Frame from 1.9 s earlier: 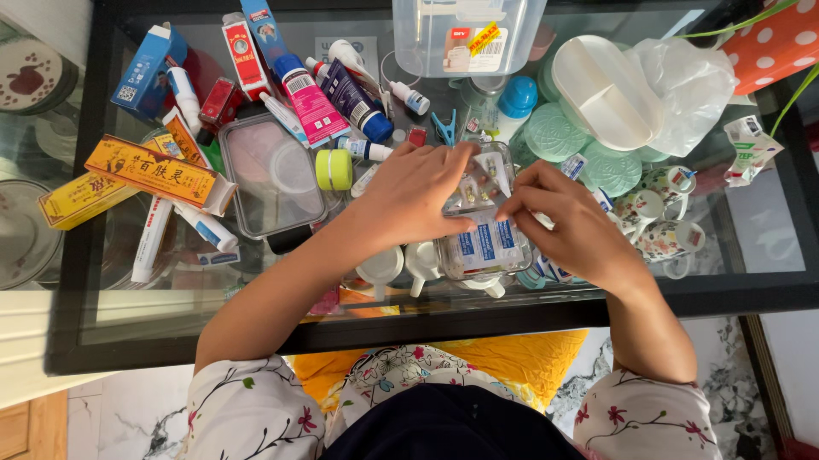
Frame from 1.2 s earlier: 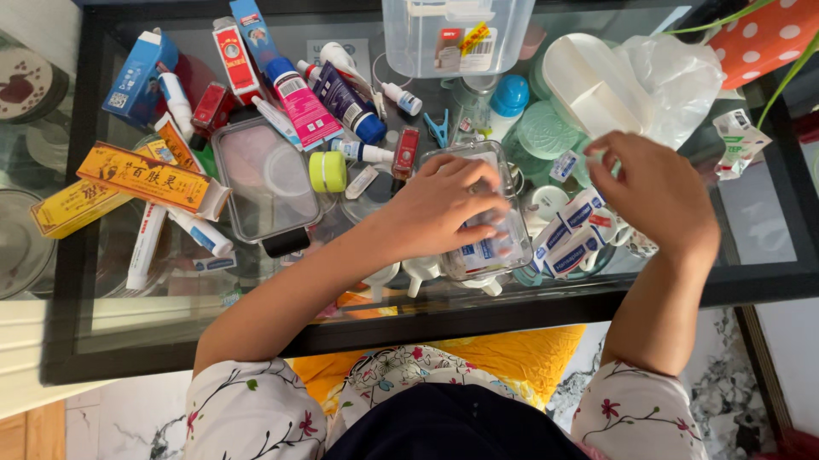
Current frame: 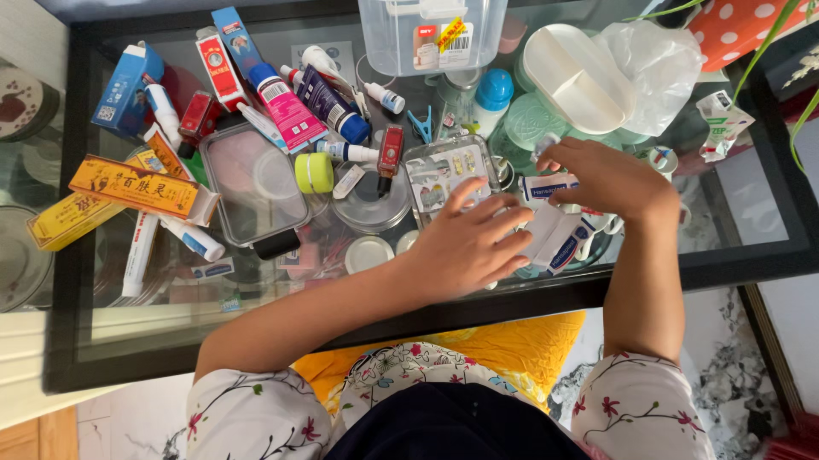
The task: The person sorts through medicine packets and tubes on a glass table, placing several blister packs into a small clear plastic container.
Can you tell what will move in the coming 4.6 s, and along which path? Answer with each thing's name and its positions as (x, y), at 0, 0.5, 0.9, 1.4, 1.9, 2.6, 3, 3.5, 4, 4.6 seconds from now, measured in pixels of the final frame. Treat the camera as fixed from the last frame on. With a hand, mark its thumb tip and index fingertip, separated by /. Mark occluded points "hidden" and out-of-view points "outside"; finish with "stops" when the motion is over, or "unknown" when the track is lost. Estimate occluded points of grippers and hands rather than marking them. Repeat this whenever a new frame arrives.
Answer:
bunch of white and blue bandage strips: (549, 230) (563, 227) (563, 207) (385, 145) (417, 184) (502, 120) (505, 120) (483, 139) (457, 180) (446, 209)
left hand: (521, 264)/(518, 241) (551, 264)/(528, 257) (531, 212)/(527, 190) (405, 161)/(371, 153) (438, 191)/(440, 159) (351, 192)/(359, 193) (429, 272)/(438, 266) (413, 249)/(417, 259) (403, 190)/(408, 180) (431, 207)/(418, 153)
right hand: (550, 204)/(541, 170) (542, 191)/(543, 173) (538, 176)/(527, 168) (520, 195)/(518, 172) (455, 190)/(464, 138) (518, 114)/(535, 103) (520, 114)/(537, 103) (509, 131)/(518, 101) (485, 173)/(480, 143) (470, 201)/(465, 162)

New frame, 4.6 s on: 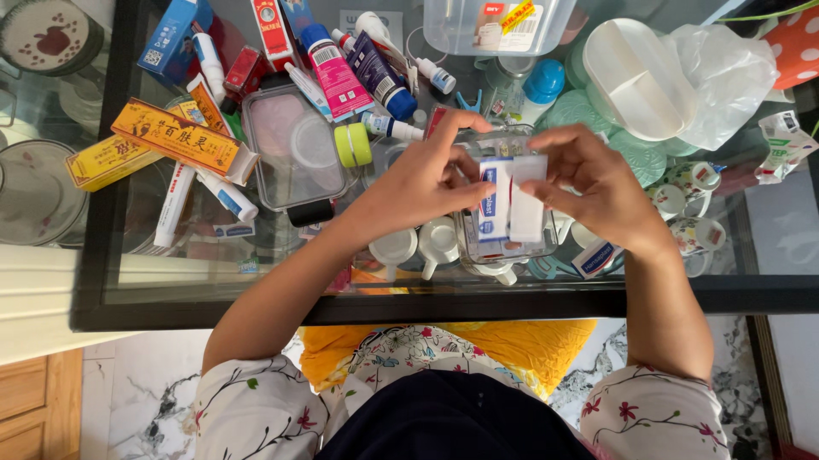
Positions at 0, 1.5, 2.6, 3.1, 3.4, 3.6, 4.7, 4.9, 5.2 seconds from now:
bunch of white and blue bandage strips: (511, 198) (516, 219) stops
white and blue bandage strip: (596, 257) (596, 257) (589, 138) (464, 130) (451, 118) (455, 123) (544, 178) (531, 193) (529, 222)
white and blue bandage strip: hidden (621, 180) (713, 110) (551, 170) (492, 209) (475, 214) hidden hidden hidden
left hand: (487, 193)/(482, 134) (600, 244)/(591, 228) (593, 181)/(577, 153) (480, 147)/(478, 132) (457, 122)/(467, 117) (459, 125)/(467, 120) (520, 217)/(514, 153) (503, 212)/(503, 195) (506, 215)/(512, 198)
right hand: (529, 193)/(531, 150) (601, 184)/(624, 162) (701, 99)/(728, 63) (563, 147)/(567, 120) (495, 195)/(499, 171) (490, 206)/(487, 180) (543, 176)/(548, 139) (539, 179)/(549, 152) (531, 219)/(527, 186)

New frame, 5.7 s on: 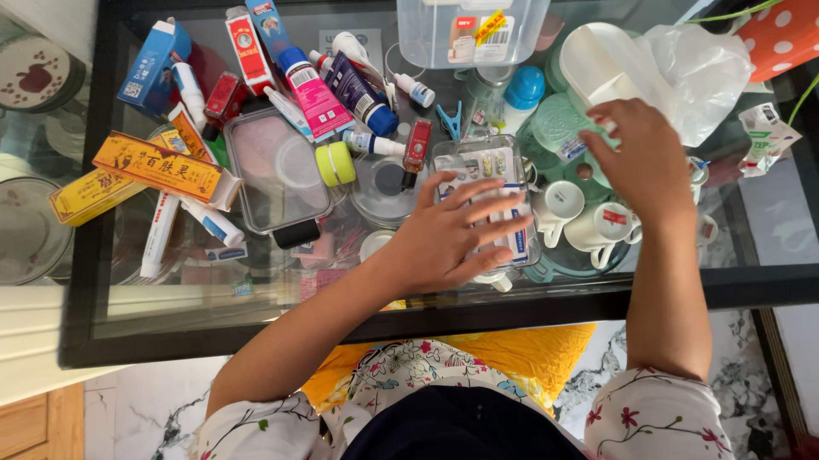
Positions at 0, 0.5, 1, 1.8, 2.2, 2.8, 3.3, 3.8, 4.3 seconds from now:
small clear plastic container: (484, 204) (484, 204) (484, 204) (484, 204) (484, 204) (518, 221) (523, 219) (523, 219) (516, 161)
small square bandage packet: (572, 148) (572, 132) (484, 165) (527, 184) stops
left hand: (508, 256)/(522, 227) (427, 159)/(461, 154) (463, 188)/(459, 168) (475, 202)/(480, 165) (456, 179)/(460, 145) (481, 206)/(489, 170) (488, 226)/(490, 159) (497, 294)/(517, 178) (455, 181)/(464, 136)
right hand: (584, 134)/(595, 115) (554, 141)/(557, 132) (503, 169)/(503, 148) (583, 173)/(588, 161) (586, 165)/(595, 161) (523, 165)/(521, 150) (624, 110)/(641, 84) (621, 114)/(625, 96) (576, 111)/(573, 115)

